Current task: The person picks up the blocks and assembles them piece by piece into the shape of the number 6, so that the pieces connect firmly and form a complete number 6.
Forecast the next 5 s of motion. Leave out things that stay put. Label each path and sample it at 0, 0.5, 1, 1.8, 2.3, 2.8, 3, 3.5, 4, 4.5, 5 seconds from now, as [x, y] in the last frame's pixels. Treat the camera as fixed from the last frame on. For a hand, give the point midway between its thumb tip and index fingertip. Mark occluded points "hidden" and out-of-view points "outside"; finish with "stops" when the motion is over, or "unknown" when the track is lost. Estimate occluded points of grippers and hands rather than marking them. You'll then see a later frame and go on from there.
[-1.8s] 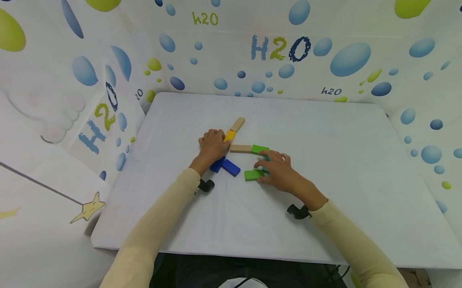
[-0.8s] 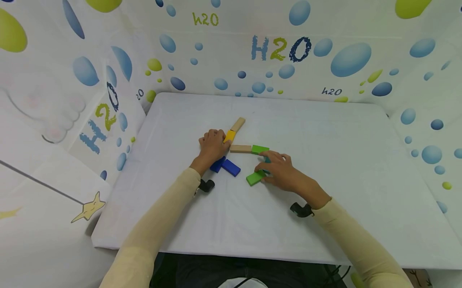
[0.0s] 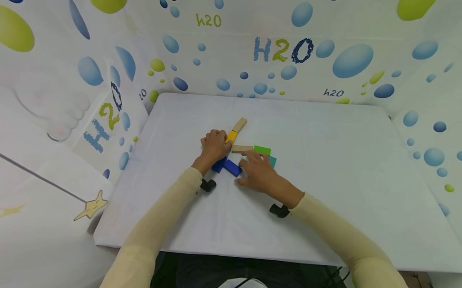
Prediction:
dark blue block: [232, 168] [233, 170] [236, 173] [238, 174] [238, 174] [235, 173] [237, 176] stops
right hand: [233, 174] [233, 174] [237, 179] [238, 180] [239, 181] [227, 170] [221, 166] [215, 163] [219, 159] stops

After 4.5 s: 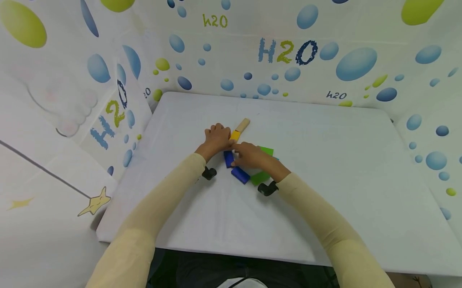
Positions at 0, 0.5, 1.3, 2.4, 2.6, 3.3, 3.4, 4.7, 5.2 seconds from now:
right hand: [225, 157] [225, 156] [229, 153] [237, 147] [243, 145] [244, 148] [244, 148] [225, 157] [225, 158]

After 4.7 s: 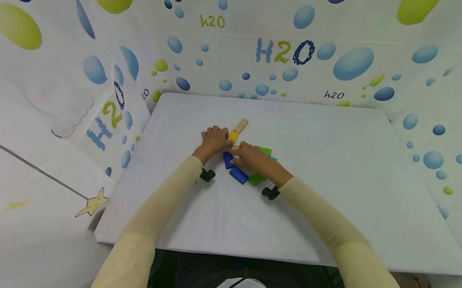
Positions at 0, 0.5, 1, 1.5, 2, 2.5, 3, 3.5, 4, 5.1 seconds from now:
right hand: [224, 157] [223, 158] [224, 155] [224, 154] [226, 152] [224, 154] [223, 155] [227, 151] [234, 158] [232, 177]

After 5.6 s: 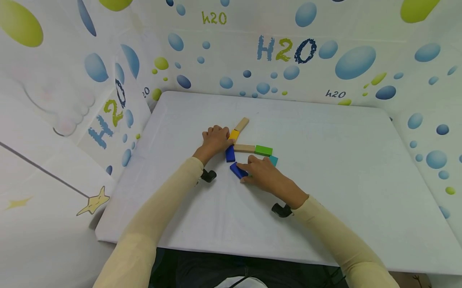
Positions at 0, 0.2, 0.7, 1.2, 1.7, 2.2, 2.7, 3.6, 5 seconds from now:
right hand: [233, 174] [232, 173] [231, 172] [237, 167] [253, 175] [251, 176] [250, 175] [271, 165] [269, 163]

